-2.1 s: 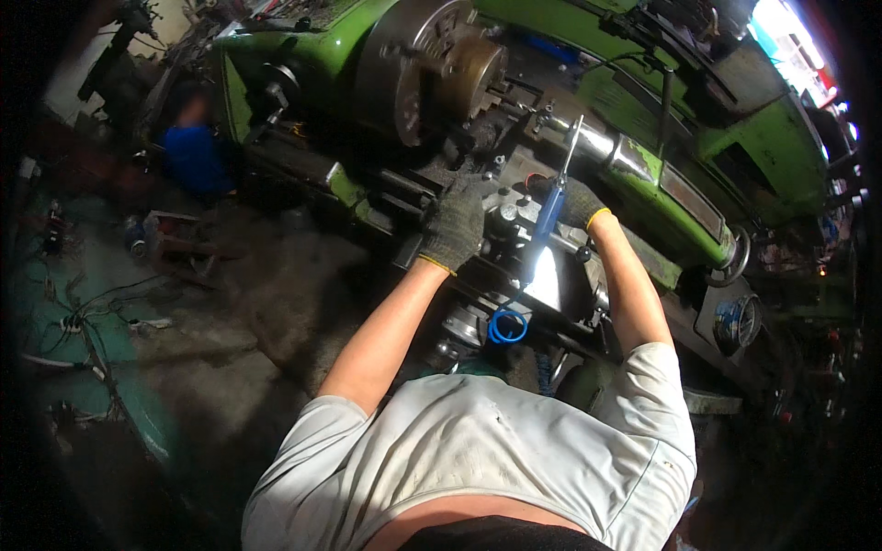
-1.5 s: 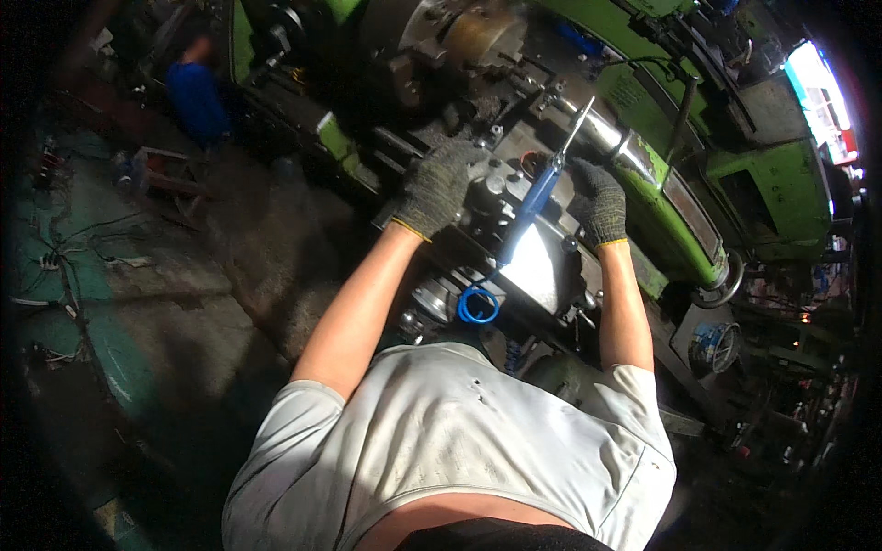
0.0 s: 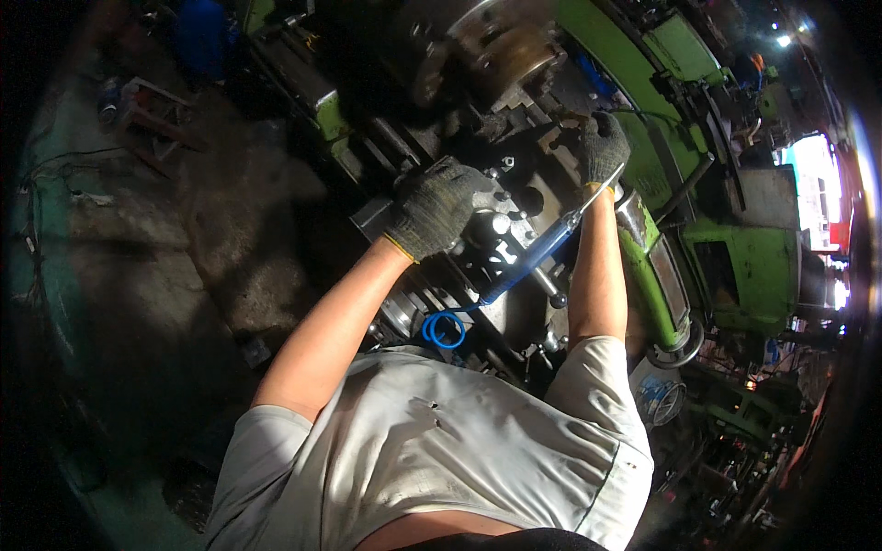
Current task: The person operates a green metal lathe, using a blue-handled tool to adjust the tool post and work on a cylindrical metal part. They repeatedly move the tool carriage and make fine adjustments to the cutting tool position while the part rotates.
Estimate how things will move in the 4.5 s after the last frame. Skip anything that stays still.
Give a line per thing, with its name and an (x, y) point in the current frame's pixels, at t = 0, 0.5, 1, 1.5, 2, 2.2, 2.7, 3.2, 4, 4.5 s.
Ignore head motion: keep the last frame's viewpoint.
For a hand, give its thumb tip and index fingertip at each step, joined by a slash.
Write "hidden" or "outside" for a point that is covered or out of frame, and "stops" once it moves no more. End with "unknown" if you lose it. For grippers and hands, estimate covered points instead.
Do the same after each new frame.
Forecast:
small yellow-handled brush: (566, 124) (564, 115) hidden hidden hidden hidden (544, 217) (535, 213) stops
left hand: (471, 199)/(491, 188) (474, 195)/(484, 185) (471, 201)/(487, 192) (475, 200)/(489, 189) (475, 196)/(488, 187) (472, 197)/(485, 188) (468, 189)/(481, 181) (477, 198)/(489, 182) (265, 245)/(261, 243) (305, 242)/(306, 241)
right hand: (592, 119)/(598, 114) (583, 93)/(585, 101) (584, 87)/(586, 87) (583, 85)/(595, 92) (573, 112)/(580, 115) (560, 165)/(567, 157) (534, 219)/(546, 197) (601, 244)/(607, 231) (576, 254)/(576, 248) (570, 243)/(569, 234)

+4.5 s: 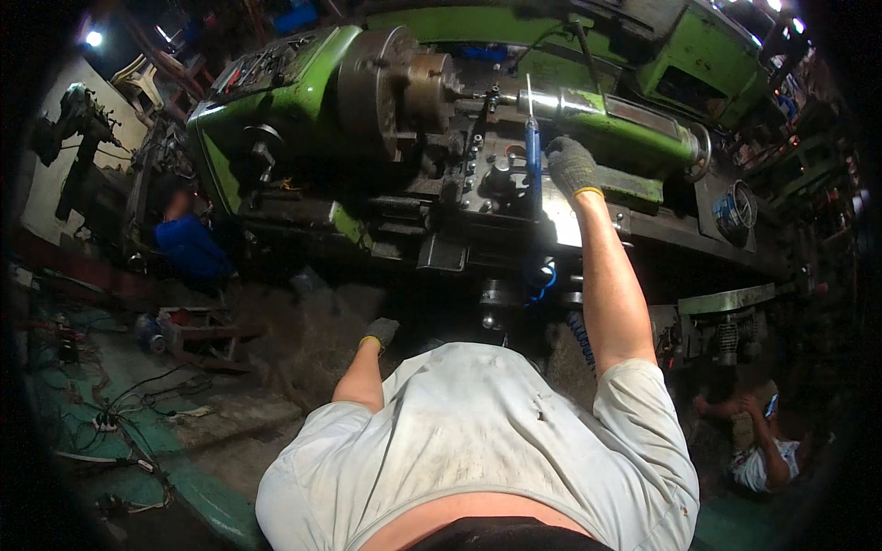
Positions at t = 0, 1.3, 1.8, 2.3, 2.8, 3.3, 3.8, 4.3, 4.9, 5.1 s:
blue air blow gun with coiled hose: (532, 152) (532, 152) (532, 152) (532, 152) (543, 147) (644, 148) (526, 98) (526, 95) (504, 110) (500, 109)
bent metal lathe lever with black knob: hidden hidden hidden (361, 240) (362, 235) (366, 259) stops
left hand: (394, 326)/(394, 327) (403, 339)/(400, 340) (397, 325)/(390, 312) (361, 249)/(369, 250) (366, 252)/(359, 250) (388, 289)/(381, 289) (514, 180)/(502, 150) (518, 187)/(508, 158) (520, 181)/(510, 158) (521, 180)/(510, 159)
right hand: (554, 151)/(550, 149) (548, 158)/(540, 149) (563, 166)/(558, 161) (569, 151)/(567, 142) (533, 174)/(549, 158) (656, 132)/(646, 132) (521, 98)/(526, 103) (504, 81)/(513, 101) (499, 121)/(500, 103) (498, 119)/(497, 102)

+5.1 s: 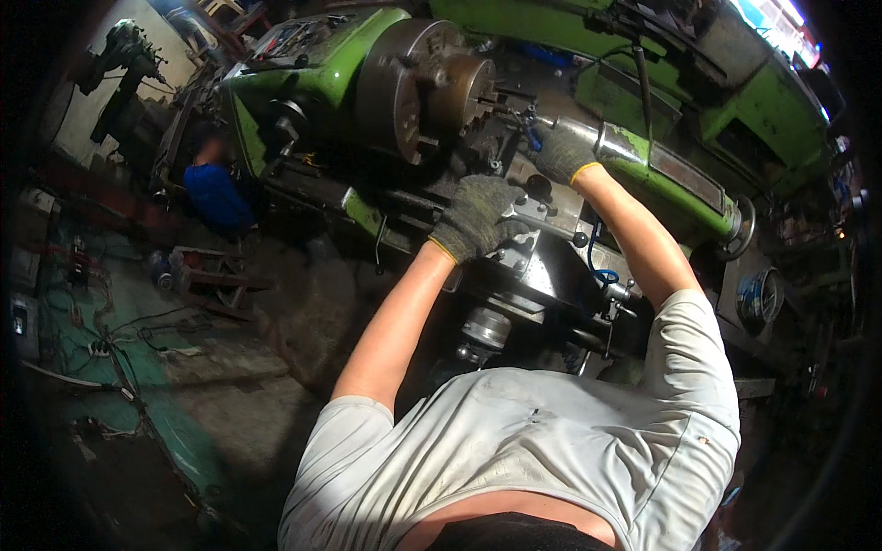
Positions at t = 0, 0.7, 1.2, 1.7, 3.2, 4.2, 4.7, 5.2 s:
blue air blow gun with coiled hose: (533, 136) (540, 139) (535, 140) (533, 137) (591, 124) (524, 155) (524, 152) (535, 155)
right hand: (529, 146)/(534, 126) (528, 146)/(533, 125) (527, 151)/(532, 122) (524, 145)/(533, 127) (561, 86)/(548, 102) (522, 166)/(524, 142) (521, 157)/(530, 147) (524, 157)/(527, 138)

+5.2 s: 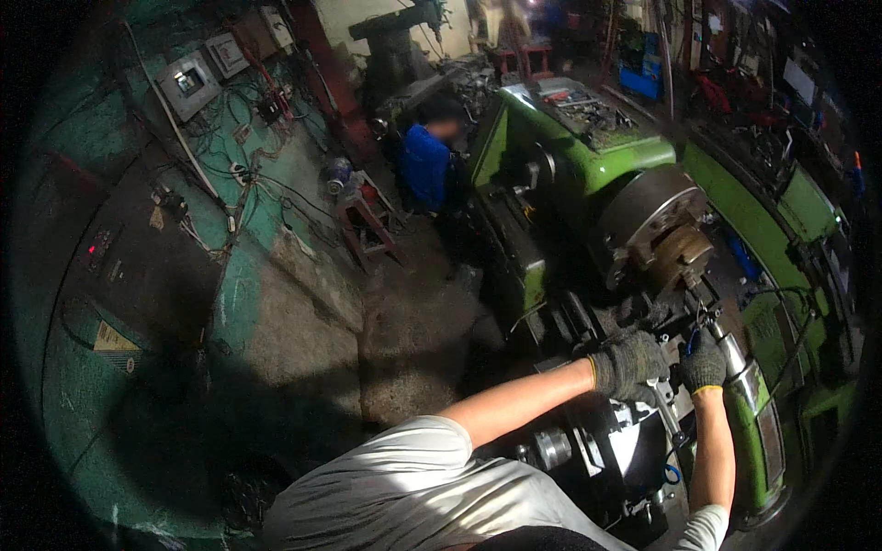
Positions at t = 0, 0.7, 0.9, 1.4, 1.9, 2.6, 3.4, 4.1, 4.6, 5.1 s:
blue air blow gun with coiled hose: (690, 344) (737, 379) (735, 354) (744, 358) (750, 349) (728, 364) (679, 389) stops
small yellow-handled brush: (674, 379) (674, 379) (674, 379) (674, 379) (674, 379) (674, 379) (676, 373) (716, 327) (707, 304) (700, 308)
left hand: (648, 403)/(661, 375) (651, 395)/(651, 368) (644, 398)/(659, 371) (642, 401)/(663, 374) (642, 403)/(662, 373) (623, 361)/(632, 333) (510, 339)/(505, 324) (532, 296)/(532, 305) (458, 365)/(448, 357) (459, 375)/(451, 373)
right hand: (684, 342)/(696, 328) (738, 317)/(723, 322) (734, 311)/(721, 313) (744, 311)/(727, 316) (750, 312)/(736, 318) (717, 371)/(737, 363) (672, 393)/(684, 389) (735, 343)/(738, 343) (719, 322)/(725, 316) (707, 346)/(711, 324)

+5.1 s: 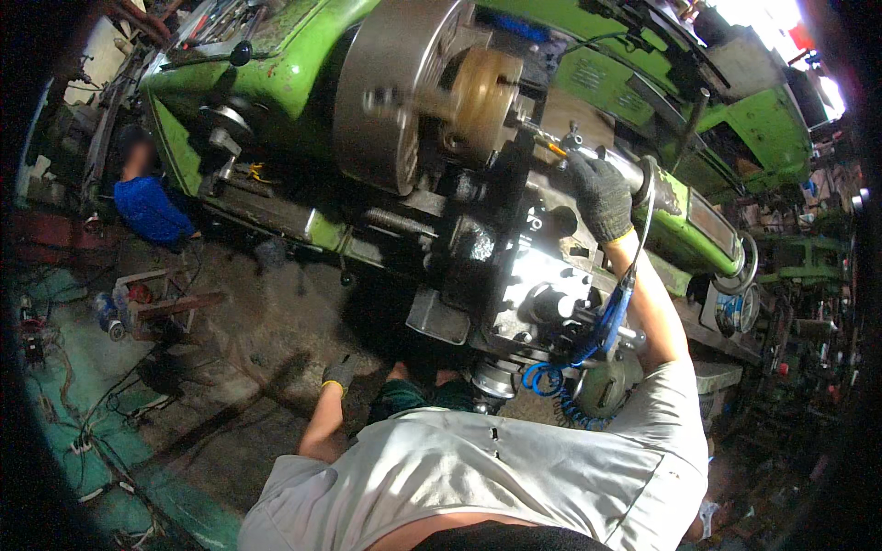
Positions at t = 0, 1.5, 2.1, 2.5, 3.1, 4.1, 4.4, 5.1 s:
left hand: (356, 358)/(349, 359) (330, 383)/(324, 375) (305, 359)/(302, 357) (309, 327)/(305, 324) (337, 331)/(333, 327) stops
right hand: (583, 179)/(573, 154) (552, 225)/(552, 203) (644, 239)/(645, 218) (644, 256)/(652, 248) (631, 258)/(646, 264) (625, 262)/(638, 268) stops

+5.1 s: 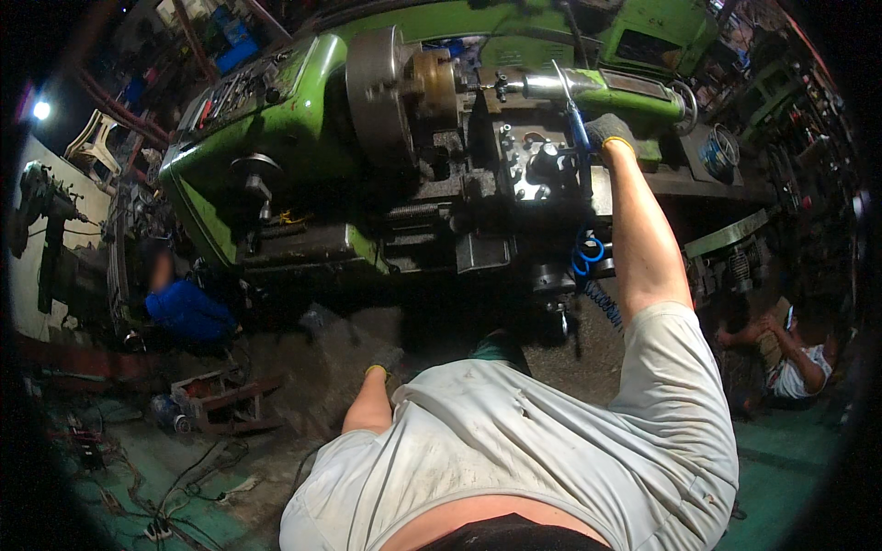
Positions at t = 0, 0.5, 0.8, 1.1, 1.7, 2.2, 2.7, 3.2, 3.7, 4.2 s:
left hand: (403, 348)/(397, 351) (406, 347)/(401, 351) (413, 344)/(408, 347) (424, 330)/(417, 333) (445, 350)/(437, 351) (451, 345)/(441, 345) (448, 335)/(442, 339) (434, 356)/(430, 357) stops
right hand: (586, 129)/(593, 135) (582, 129)/(596, 132) (587, 128)/(596, 131) (591, 120)/(592, 124) (554, 124)/(555, 122) (565, 128)/(566, 129) (567, 135)/(577, 134) (567, 127)/(581, 130) (569, 128)/(579, 129) (575, 125)/(583, 128)

